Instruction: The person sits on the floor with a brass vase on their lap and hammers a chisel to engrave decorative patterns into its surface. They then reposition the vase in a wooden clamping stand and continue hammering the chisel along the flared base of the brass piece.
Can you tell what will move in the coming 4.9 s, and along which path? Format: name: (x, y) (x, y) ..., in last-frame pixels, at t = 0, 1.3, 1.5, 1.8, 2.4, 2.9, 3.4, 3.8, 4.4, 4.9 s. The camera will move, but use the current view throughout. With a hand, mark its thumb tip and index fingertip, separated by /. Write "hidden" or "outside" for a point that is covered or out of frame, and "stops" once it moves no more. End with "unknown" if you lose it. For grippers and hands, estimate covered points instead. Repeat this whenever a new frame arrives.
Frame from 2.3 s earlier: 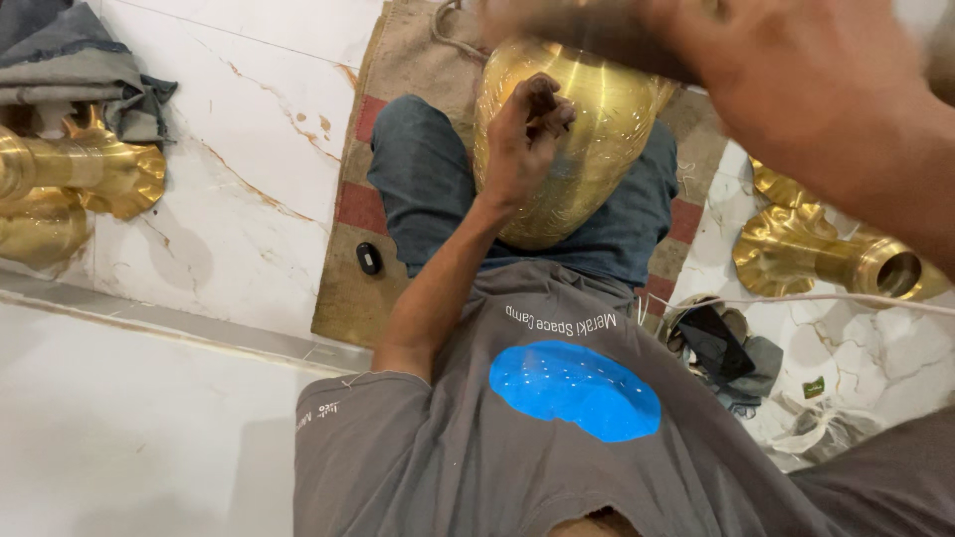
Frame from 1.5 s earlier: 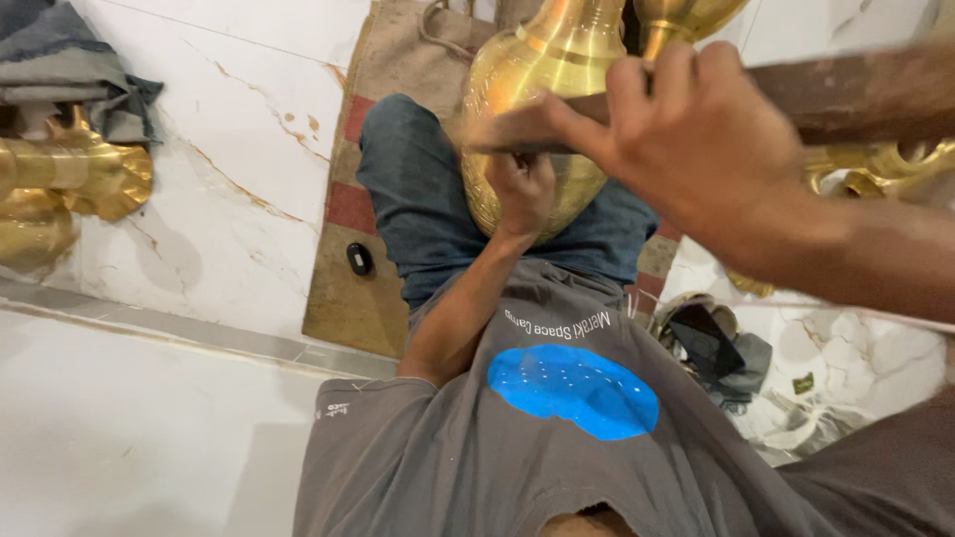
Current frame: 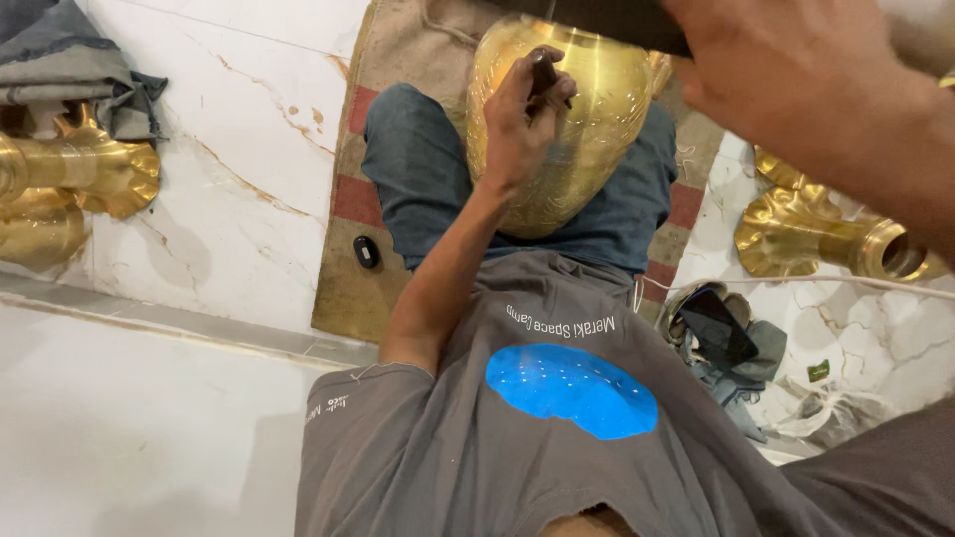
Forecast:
small metal chisel: (542, 78) (502, 133) (398, 20) (448, 19) (496, 22) (599, 95) (564, 94) (529, 110) (520, 137) (500, 125)
dark wooden mallet stick: (671, 22) (740, 100) (724, 73) (676, 140) (702, 135) (673, 160) (689, 111) (693, 101) (649, 117) (663, 122)
left hand: (569, 83)/(561, 61) (517, 101)/(499, 85) (410, 3)/outside outside (519, 31)/outside (587, 119)/(614, 86) (573, 110)/(583, 79) (548, 118)/(545, 98) (540, 127)/(538, 111) (526, 118)/(523, 91)
right hand: (712, 24)/outside (695, 132)/(630, 53) (689, 139)/(740, 53) (630, 175)/(674, 120) (638, 165)/(692, 132) (682, 210)/(713, 150) (713, 154)/(719, 68) (697, 148)/(627, 50) (677, 156)/(595, 75) (669, 149)/(626, 87)

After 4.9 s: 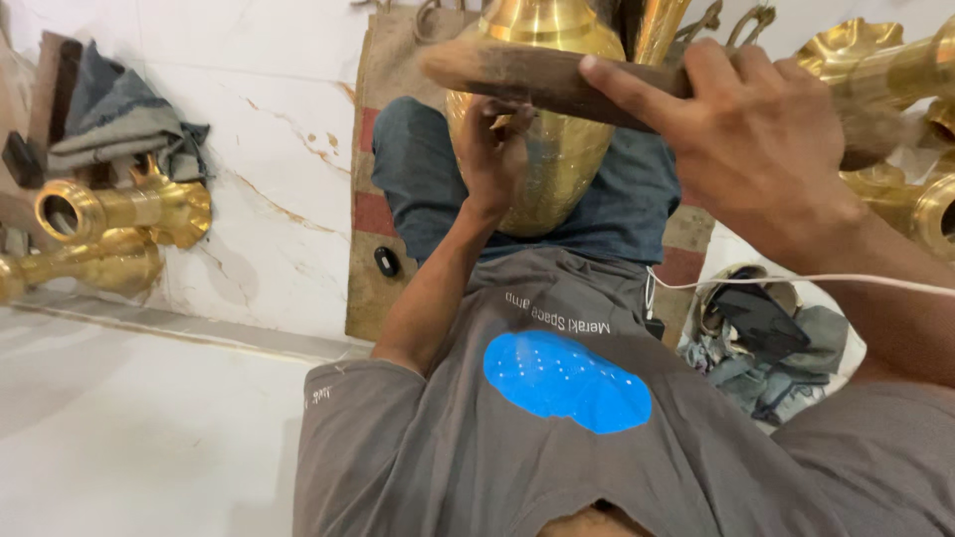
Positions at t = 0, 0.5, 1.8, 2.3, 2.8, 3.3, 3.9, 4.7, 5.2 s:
small metal chisel: (501, 122) (537, 78) (586, 105) (528, 82) (555, 81) (606, 130) (555, 34) (526, 83) (565, 73)
dark wooden mallet stick: (657, 95) (716, 41) (663, 124) (665, 112) (692, 68) (657, 145) (659, 102) (644, 54) (767, 63)
left hand: (528, 112)/(519, 85) (563, 95)/(551, 65) (579, 125)/(604, 93) (560, 94)/(543, 58) (569, 99)/(568, 69) (586, 141)/(622, 131) (565, 66)/(579, 26) (555, 98)/(547, 71) (575, 98)/(575, 60)
right hand: (672, 124)/(605, 65) (693, 113)/outside (683, 174)/(731, 105) (688, 168)/(689, 82) (720, 130)/(690, 48) (648, 180)/(687, 145) (652, 167)/(696, 113) (704, 100)/(643, 20) (723, 123)/(754, 40)

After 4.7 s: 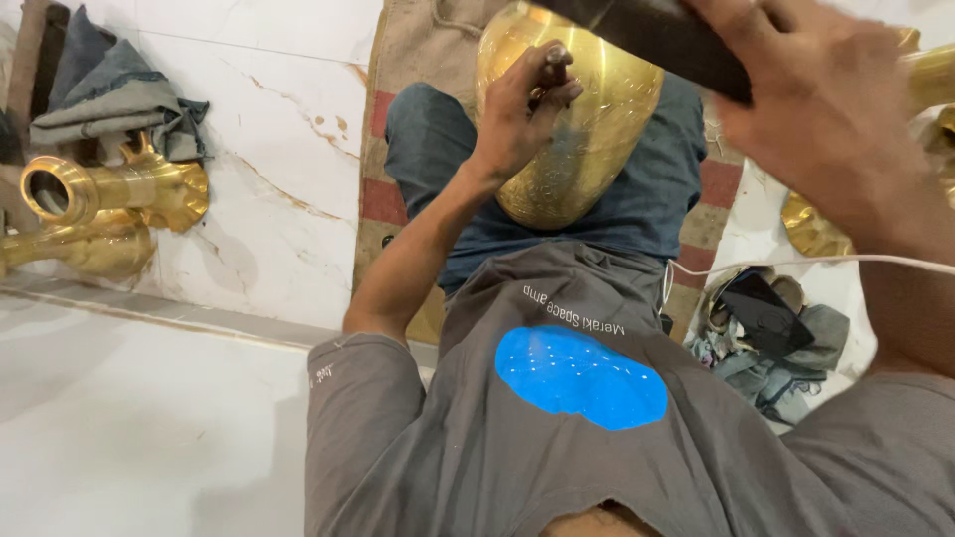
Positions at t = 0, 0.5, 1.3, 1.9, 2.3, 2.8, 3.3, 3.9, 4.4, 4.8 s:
small metal chisel: (549, 72) (590, 62) (602, 49) (557, 76) (545, 85) (581, 64) (625, 84) (346, 121) (393, 116) (443, 160)
dark wooden mallet stick: (686, 45) (800, 61) (689, 109) (734, 58) (726, 74) (740, 58) (698, 102) (679, 142) (731, 156) (713, 189)
left hand: (578, 88)/(572, 60) (598, 89)/(602, 50) (608, 79)/(616, 26) (580, 86)/(574, 54) (566, 87)/(559, 69) (592, 85)/(598, 47) (609, 107)/(640, 73) (362, 108)/(350, 96) (411, 105)/(407, 90) (448, 127)/(463, 121)
right hand: (742, 95)/(692, 9) (748, 119)/(791, 37) (705, 162)/(736, 71) (736, 94)/outside (727, 94)/(644, 25) (734, 104)/(745, 17) (706, 147)/(758, 74) (684, 181)/(707, 125) (698, 158)/(724, 142) (729, 27)/outside

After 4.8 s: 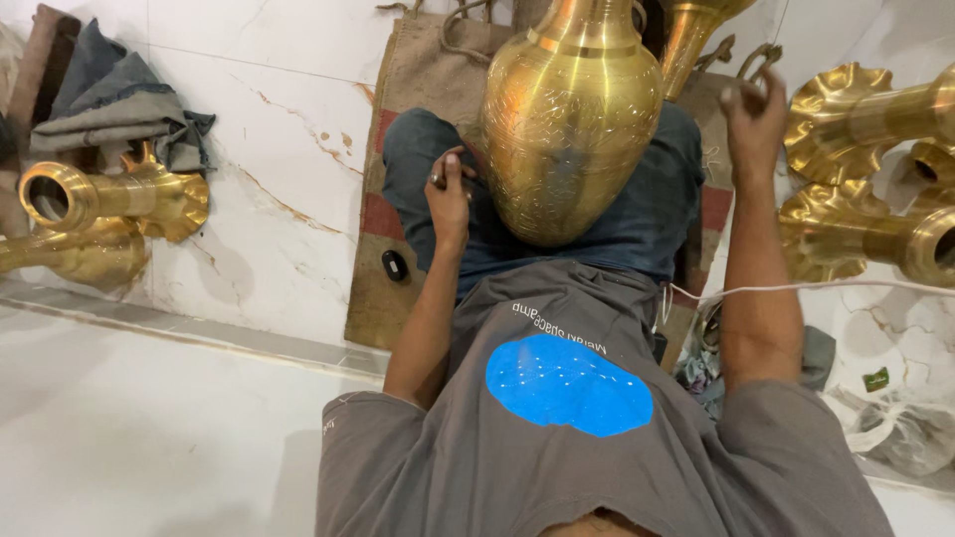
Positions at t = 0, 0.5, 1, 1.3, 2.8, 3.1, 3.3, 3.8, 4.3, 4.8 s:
engraved brass vase: (571, 128) (572, 119) (637, 106) (695, 122) (881, 38) (897, 13) (903, 3) outside outside outside
small metal chisel: (445, 179) (500, 224) (475, 180) (506, 133) (784, 114) hidden hidden hidden hidden hidden
dark wooden mallet stick: (701, 215) (684, 246) stops
left hand: (451, 148)/(464, 143) (492, 184)/(507, 181) (492, 150)/(509, 156) (528, 115)/(545, 126) (765, 133)/(765, 127) (518, 279)/(515, 275) (525, 275)/(518, 273) (535, 277)/(526, 279) outside outside

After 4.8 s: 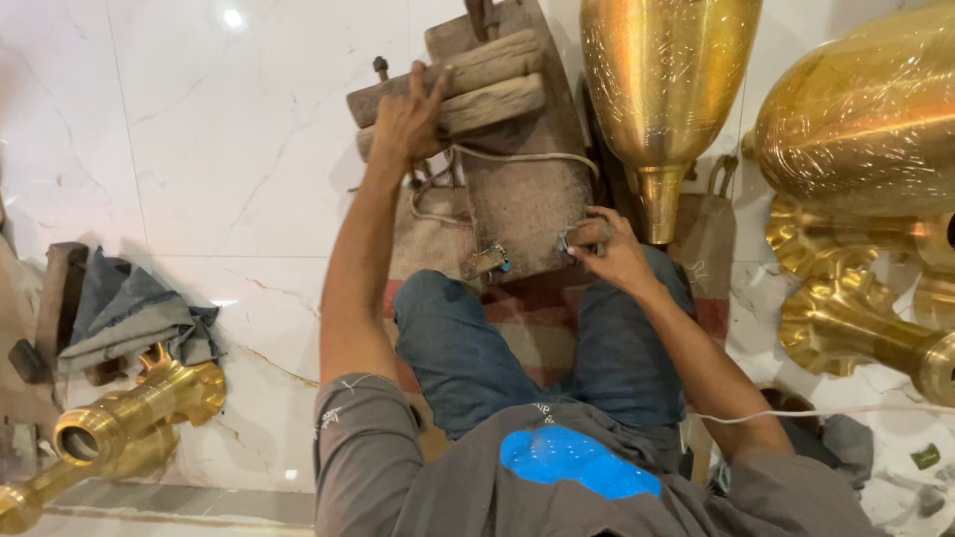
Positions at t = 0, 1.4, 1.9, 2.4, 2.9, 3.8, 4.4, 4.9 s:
small metal chisel: hidden (420, 303) (372, 311) (370, 282) (368, 254) hidden hidden hidden
bolted two-bar wooden clamp: (448, 98) (303, 200) (303, 200) (303, 200) (303, 200) (300, 191) (463, 146) (493, 151)
wooden plank stand with pegs: (519, 157) (464, 149) (426, 161) (523, 149) (516, 169) (503, 147) (505, 167) (505, 167)
knotted rope loop: (515, 158) (480, 197) (434, 214) (493, 164) (497, 247) (489, 310) (480, 340) (480, 340)
left hand: (434, 124)/(458, 46) (413, 271)/(422, 268) (353, 292)/(378, 277) (435, 227)/(469, 226) (368, 227)/(372, 220) (322, 247)/(286, 163) (452, 153)/(454, 112) (486, 264)/(479, 235)
right hand: (558, 242)/(572, 213) (506, 154)/(492, 163) (425, 109)/(411, 136) (543, 122)/(571, 76) (542, 263)/(538, 242) (517, 321)/(501, 303) (528, 202)/(530, 167) (477, 71)/(487, 53)

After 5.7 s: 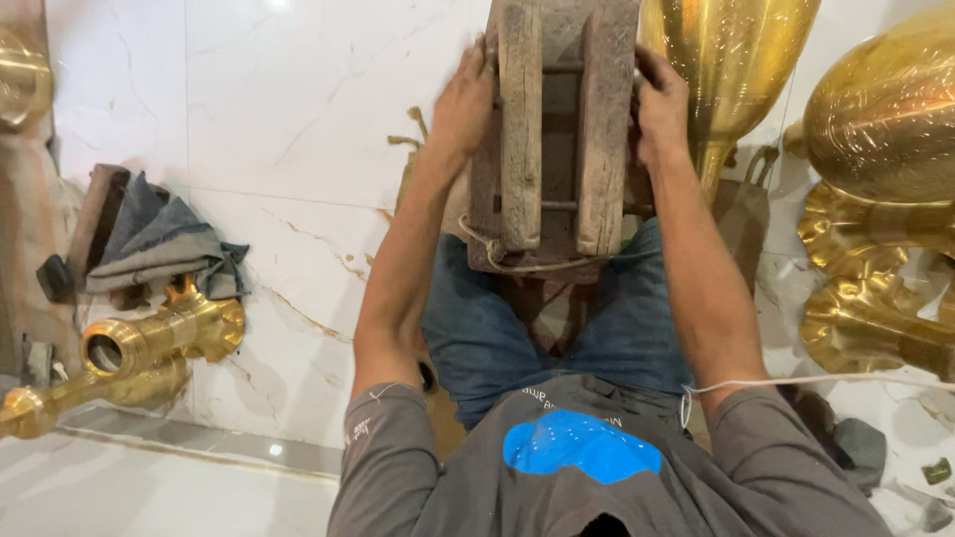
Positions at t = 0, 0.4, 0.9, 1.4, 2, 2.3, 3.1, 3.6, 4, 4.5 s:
left hand: (476, 74)/(496, 21) (477, 72)/(480, 42) (494, 123)/(499, 125) (477, 80)/(484, 33) (487, 94)/(484, 38) (483, 82)/(488, 46) (496, 108)/(500, 119) (477, 76)/(505, 7) (564, 166)/(507, 93) (543, 145)/(496, 97)
right hand: (636, 42)/(632, 16) (637, 29)/(623, 53) (629, 29)/(624, 38) (630, 25)/(625, 46) (627, 27)/(617, 37) (671, 32)/(633, 30) (684, 52)/(666, 30) (662, 50)/(663, 34) (568, 167)/(606, 93) (559, 156)/(587, 95)

